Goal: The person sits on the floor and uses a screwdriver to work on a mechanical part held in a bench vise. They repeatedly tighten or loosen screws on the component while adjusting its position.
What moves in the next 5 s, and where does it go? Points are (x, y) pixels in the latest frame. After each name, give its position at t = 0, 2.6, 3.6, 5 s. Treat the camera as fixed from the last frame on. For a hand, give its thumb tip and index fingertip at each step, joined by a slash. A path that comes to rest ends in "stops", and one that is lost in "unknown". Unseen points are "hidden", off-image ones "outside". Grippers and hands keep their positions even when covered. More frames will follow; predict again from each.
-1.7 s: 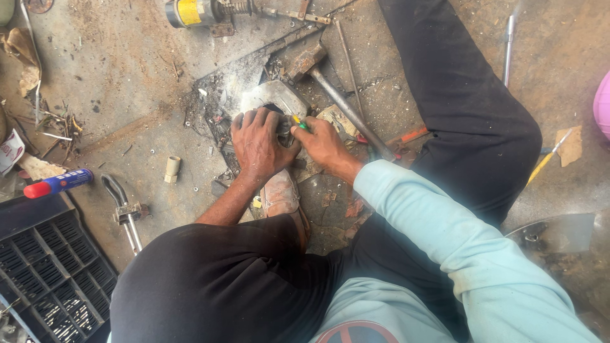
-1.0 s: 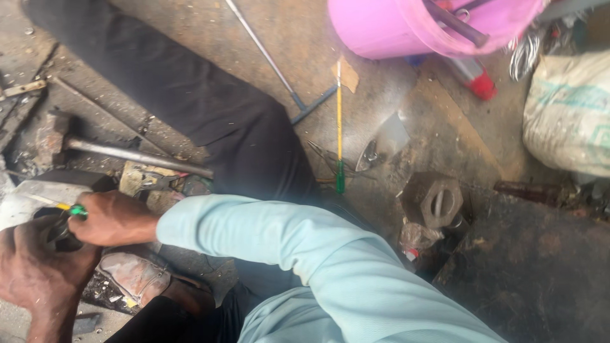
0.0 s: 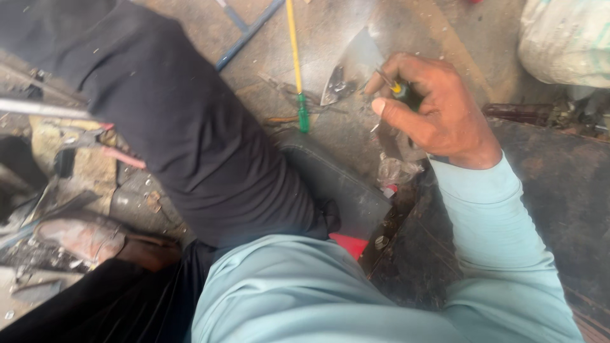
small green and yellow screwdriver: (397, 90) (36, 37) outside hidden
left hand: (129, 229)/(92, 211) (289, 307)/(286, 310) outside outside
right hand: (378, 108)/(377, 100) (56, 67)/(49, 52) outside outside

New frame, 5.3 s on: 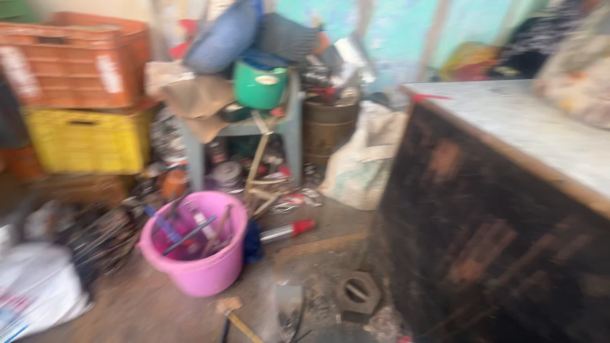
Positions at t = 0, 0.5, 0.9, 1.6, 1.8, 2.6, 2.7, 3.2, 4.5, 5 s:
left hand: (196, 292)/(179, 265) outside outside outside outside outside outside outside outside outside
right hand: (182, 292)/(183, 290) outside outside outside outside outside outside outside outside outside

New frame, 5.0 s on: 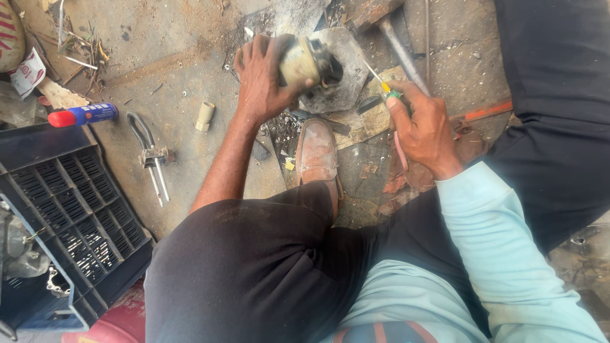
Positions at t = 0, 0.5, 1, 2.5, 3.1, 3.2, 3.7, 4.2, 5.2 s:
small green and yellow screwdriver: (386, 87) (383, 86) (387, 82) (381, 104) (366, 109) (366, 109) (365, 110) (363, 111) (358, 115)
small motor with metal bracket: (307, 63) (302, 62) (311, 73) (331, 80) (332, 73) (331, 72) (331, 74) stops
left hand: (310, 85)/(289, 43) (298, 103)/(274, 33) (312, 101)/(294, 63) (332, 115)/(326, 41) (332, 115)/(339, 53) (331, 115)/(338, 54) (327, 115)/(339, 59) (326, 115)/(340, 58) (320, 109)/(340, 63)
right hand: (390, 99)/(386, 84) (388, 98)/(386, 82) (393, 94)/(390, 81) (384, 110)/(385, 101) (369, 116)/(366, 103) (368, 116)/(366, 103) (368, 116)/(364, 104) (367, 116)/(362, 105) (358, 123)/(357, 113)

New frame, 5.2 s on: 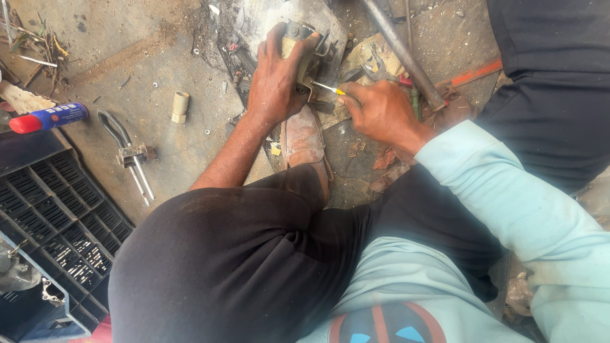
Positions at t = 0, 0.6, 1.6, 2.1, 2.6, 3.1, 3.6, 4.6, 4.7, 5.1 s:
right hand: (341, 100)/(340, 89) (354, 99)/(342, 81) (341, 105)/(337, 87) (343, 105)/(341, 88) (342, 102)/(339, 88) (344, 98)/(341, 87) (349, 91)/(349, 77) (354, 89)/(359, 86) (353, 90)/(357, 86) (346, 91)/(349, 84)

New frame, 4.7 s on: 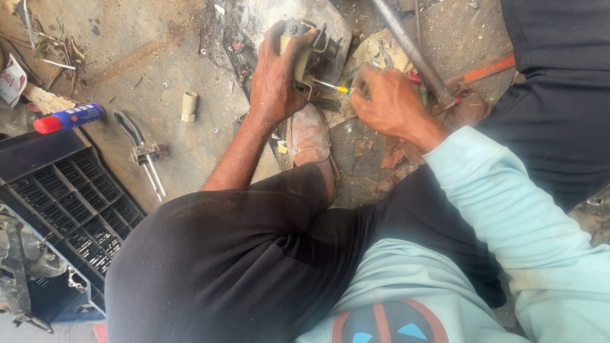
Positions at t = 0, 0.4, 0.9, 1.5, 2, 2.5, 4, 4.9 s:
small green and yellow screwdriver: (342, 90) (342, 88) (340, 88) (345, 87) (340, 85) (342, 83) (330, 67) (330, 61)
right hand: (355, 91)/(359, 87) (346, 93)/(351, 85) (352, 95)/(354, 91) (349, 93)/(350, 82) (345, 90)/(347, 80) (350, 87)/(351, 78) (317, 72)/(321, 75) (319, 74)/(322, 76)

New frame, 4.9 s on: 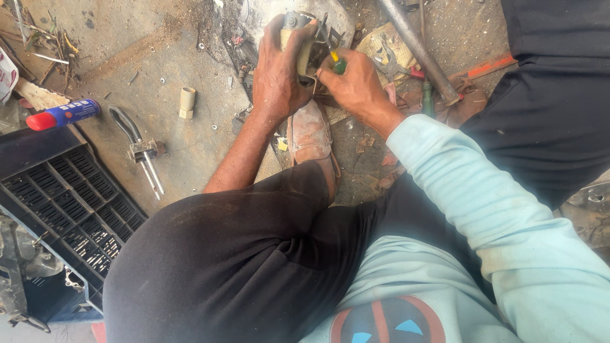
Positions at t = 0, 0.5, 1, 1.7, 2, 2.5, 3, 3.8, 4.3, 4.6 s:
small green and yellow screwdriver: (335, 56) (363, 70) (357, 66) (352, 67) (352, 67) (350, 67) (351, 63) (350, 66) stops
small motor with metal bracket: (304, 48) (307, 49) (312, 45) stops
left hand: (320, 76)/(311, 23) (314, 96)/(313, 22) (318, 71)/(308, 16) (325, 60)/(299, 9) (325, 61)/(299, 11) (327, 57)/(300, 11) (320, 60)/(301, 11) (318, 60)/(302, 11) (319, 58)/(300, 10) (318, 58)/(297, 14)
right hand: (323, 69)/(326, 72) (365, 76)/(371, 71) (357, 74)/(355, 57) (355, 75)/(355, 60) (355, 76)/(354, 61) (354, 72)/(354, 62) (355, 68)/(361, 68) (356, 70)/(360, 71) (355, 70)/(356, 68) (352, 76)/(356, 70)

